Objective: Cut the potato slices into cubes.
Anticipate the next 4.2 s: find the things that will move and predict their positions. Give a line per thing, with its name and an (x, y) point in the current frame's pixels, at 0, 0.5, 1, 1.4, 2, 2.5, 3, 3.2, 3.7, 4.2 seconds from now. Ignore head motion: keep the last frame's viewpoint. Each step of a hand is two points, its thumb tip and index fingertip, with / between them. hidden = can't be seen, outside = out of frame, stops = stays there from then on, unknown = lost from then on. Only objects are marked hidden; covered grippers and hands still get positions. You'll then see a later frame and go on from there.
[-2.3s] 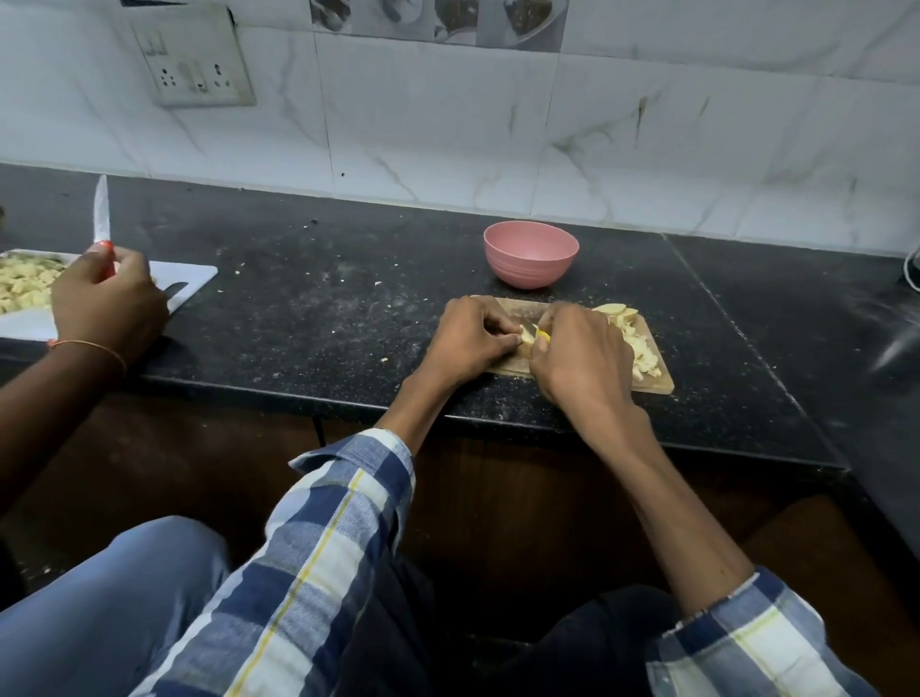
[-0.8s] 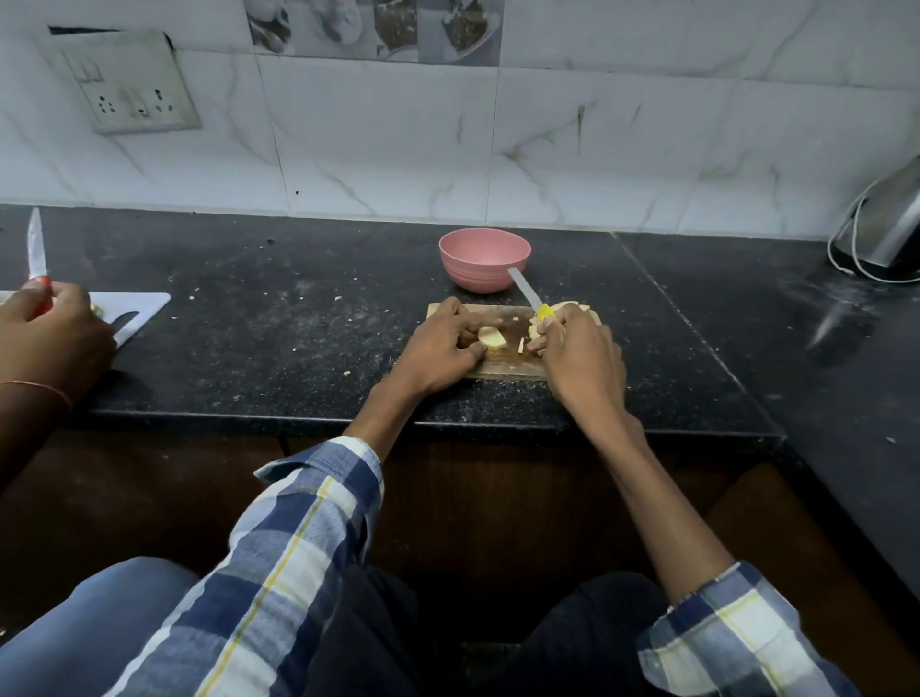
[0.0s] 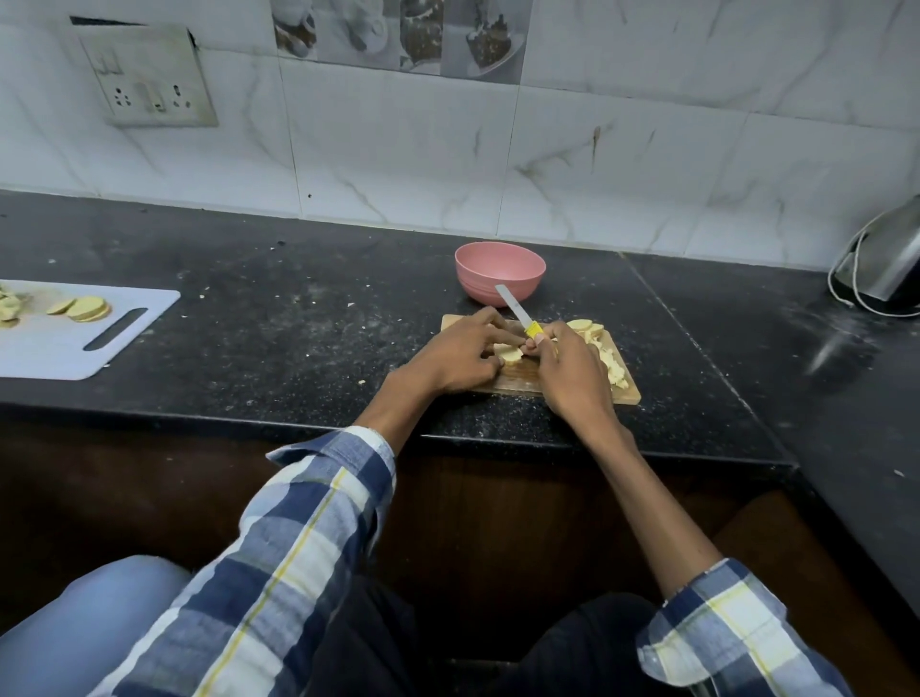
yellow-handled knife: (529, 325) (535, 322) (541, 324) (539, 324) (539, 324) (539, 325) (545, 323) (548, 326) (548, 327) (550, 339)
left hand: (495, 361)/(523, 342) (515, 360)/(507, 346) (510, 341)/(513, 345) (503, 341)/(506, 345) (512, 362)/(514, 343) (514, 361)/(513, 343) (507, 356)/(512, 343) (508, 362)/(505, 344) (518, 358)/(511, 342) (507, 356)/(514, 344)
right hand: (545, 335)/(535, 345) (549, 334)/(542, 339) (554, 337)/(548, 340) (551, 338)/(546, 339) (551, 337)/(543, 341) (550, 339)/(541, 342) (554, 336)/(544, 343) (559, 339)/(549, 345) (562, 339)/(557, 337) (563, 347)/(566, 345)

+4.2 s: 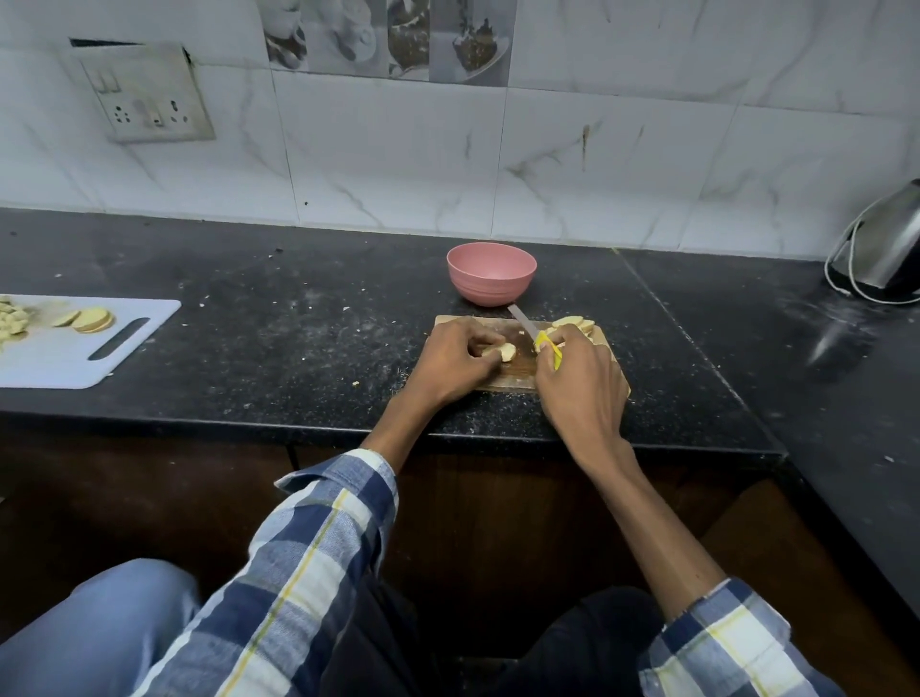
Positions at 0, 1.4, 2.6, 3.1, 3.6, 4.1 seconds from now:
yellow-handled knife: (538, 336) (517, 367) (514, 368) (524, 375) stops
right hand: (550, 343)/(554, 341) (526, 379)/(529, 351) (519, 382)/(526, 348) (528, 390)/(535, 362) (526, 388)/(534, 360) (525, 381)/(532, 369)

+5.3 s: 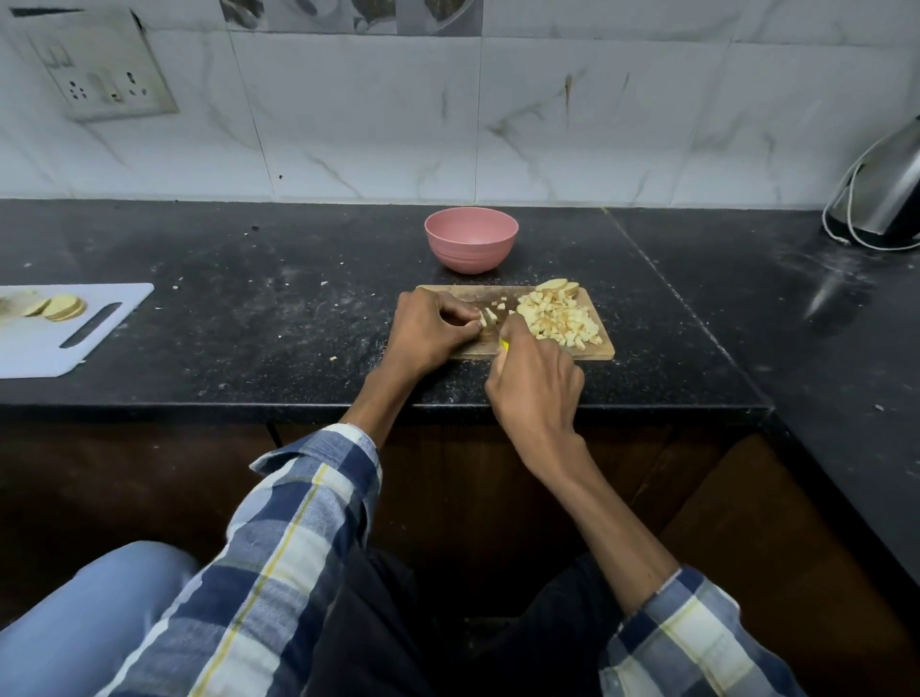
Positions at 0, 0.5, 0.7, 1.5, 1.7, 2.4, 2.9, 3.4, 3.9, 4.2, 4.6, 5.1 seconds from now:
yellow-handled knife: (503, 342) (494, 341) (487, 341) (493, 340) (492, 338) (510, 355) (503, 339) (487, 342) (497, 346) (499, 333) (488, 339) (484, 340)
right hand: (505, 355)/(510, 328) (497, 350)/(501, 336) (494, 354)/(496, 325) (498, 350)/(504, 322) (499, 350)/(502, 319) (516, 365)/(518, 343) (506, 353)/(511, 336) (493, 352)/(497, 323) (498, 358)/(507, 333) (500, 342)/(507, 321) (487, 351)/(493, 335) (488, 348)/(489, 332)

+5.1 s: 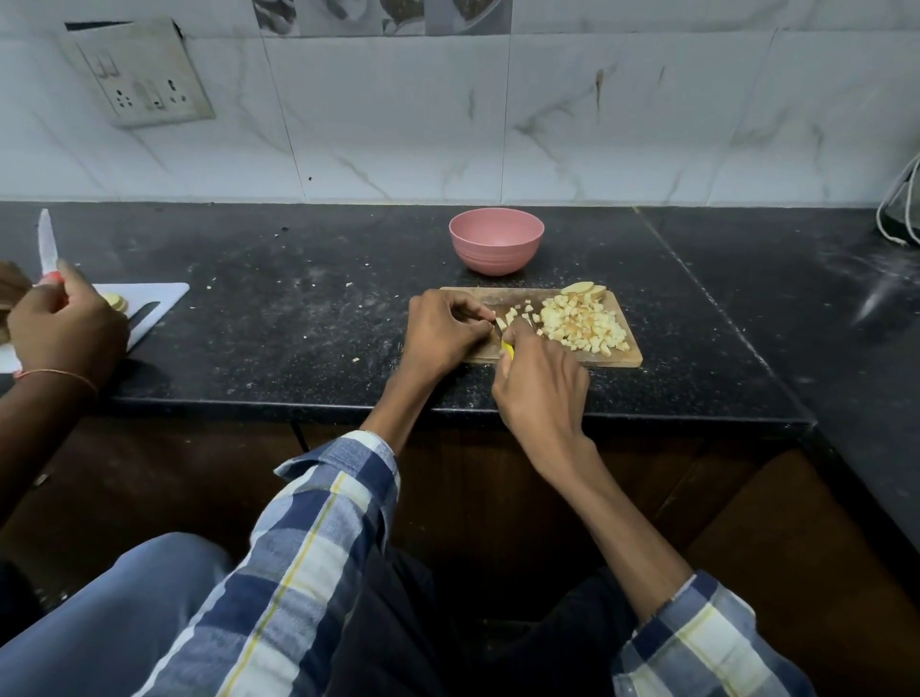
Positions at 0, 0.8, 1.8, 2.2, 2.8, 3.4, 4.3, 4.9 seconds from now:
yellow-handled knife: (506, 345) (520, 341) (525, 342) (539, 325) (552, 320) (603, 316) (618, 236) (600, 248)
left hand: (483, 330)/(489, 321) (486, 328)/(489, 317) (500, 321)/(498, 317) (501, 322)/(510, 310) (536, 323)/(562, 298) (548, 308)/(557, 299) (580, 266)/(579, 271) (599, 277)/(588, 279)
right hand: (510, 352)/(510, 337) (521, 349)/(528, 336) (531, 349)/(533, 344) (543, 329)/(547, 324) (564, 322)/(560, 321) (623, 312)/(621, 319) (635, 253)/(631, 260) (615, 260)/(610, 268)

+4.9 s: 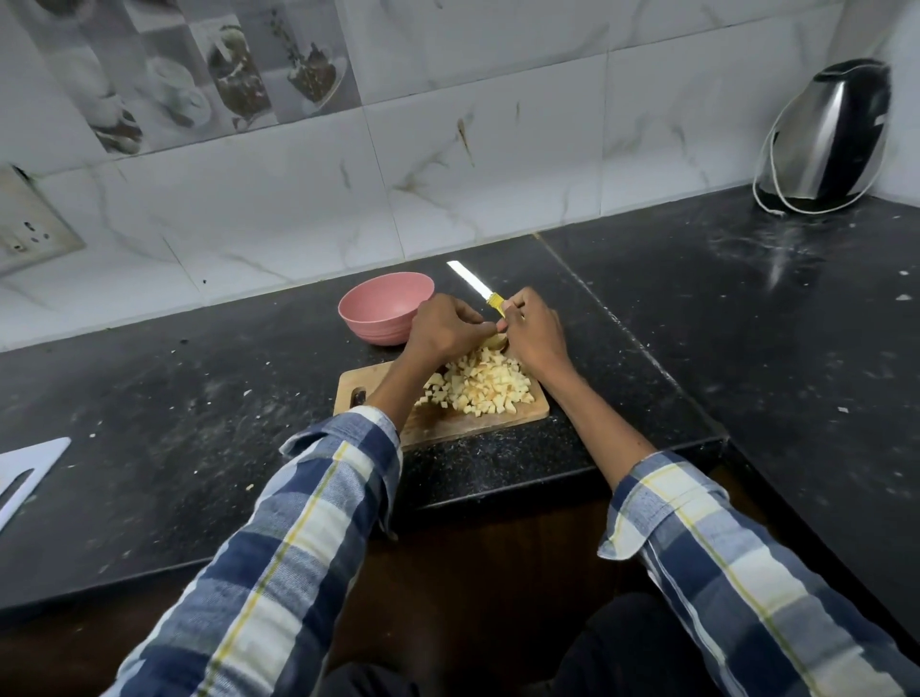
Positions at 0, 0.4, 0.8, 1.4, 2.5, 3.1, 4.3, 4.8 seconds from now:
yellow-handled knife: (490, 296) (491, 296) (490, 297) (492, 297) (406, 361) (411, 374) (426, 406) (413, 403)
stack of round potato slices: (493, 338) (450, 323) (414, 376) (401, 373) (393, 389) (376, 401) (390, 399) (394, 400)
left hand: (495, 326)/(485, 330) (453, 301)/(460, 305) (421, 356)/(424, 374) (406, 348)/(411, 366) (385, 402)/(394, 382) (388, 405)/(380, 381) (401, 405)/(394, 386) (402, 402)/(396, 380)
right hand: (508, 304)/(505, 312) (509, 304)/(506, 313) (509, 305)/(506, 315) (511, 303)/(508, 313) (429, 356)/(426, 365) (434, 370)/(434, 376) (434, 415)/(447, 390) (412, 404)/(418, 390)

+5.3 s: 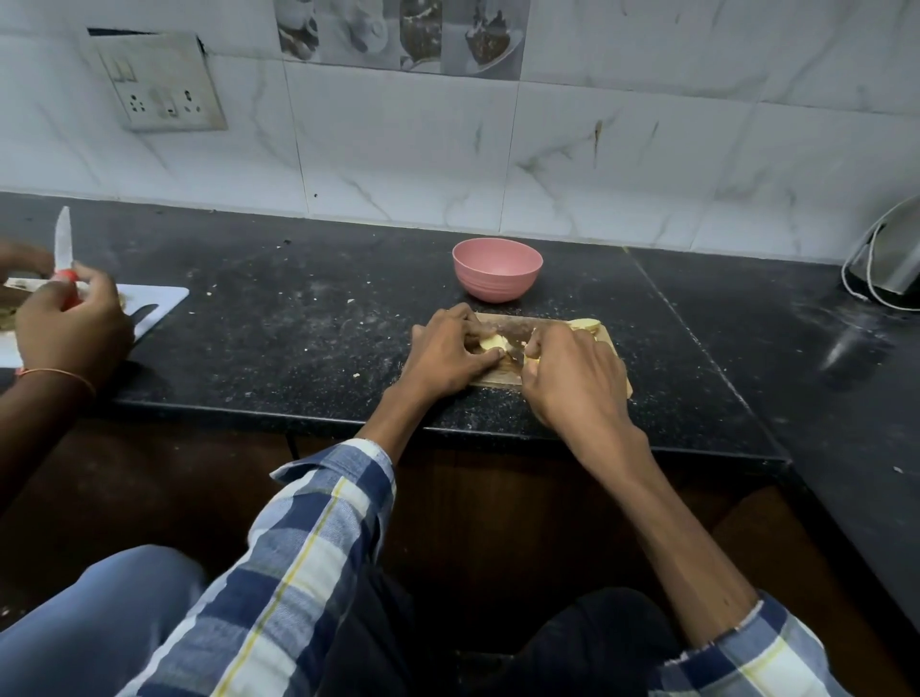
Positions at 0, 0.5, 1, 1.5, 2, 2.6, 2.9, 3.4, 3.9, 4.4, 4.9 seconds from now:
yellow-handled knife: (525, 354) (545, 351) (509, 340) (530, 351) (505, 339) (537, 352) (510, 341) (501, 345) (541, 356) (551, 331) (559, 299)
left hand: (503, 347)/(496, 330) (501, 349)/(495, 331) (498, 351)/(490, 338) (500, 351)/(490, 337) (485, 355)/(485, 341) (487, 354)/(482, 338) (485, 355)/(482, 342) (484, 355)/(483, 343) (481, 352)/(481, 341) (512, 346)/(509, 337) (521, 334)/(515, 338)
right hand: (536, 359)/(537, 343) (545, 351)/(547, 337) (516, 345)/(518, 332) (537, 368)/(537, 345) (512, 344)/(516, 333) (533, 358)/(533, 352) (516, 347)/(515, 333) (512, 356)/(515, 342) (536, 357)/(534, 348) (562, 336)/(566, 328) (566, 307)/(570, 303)

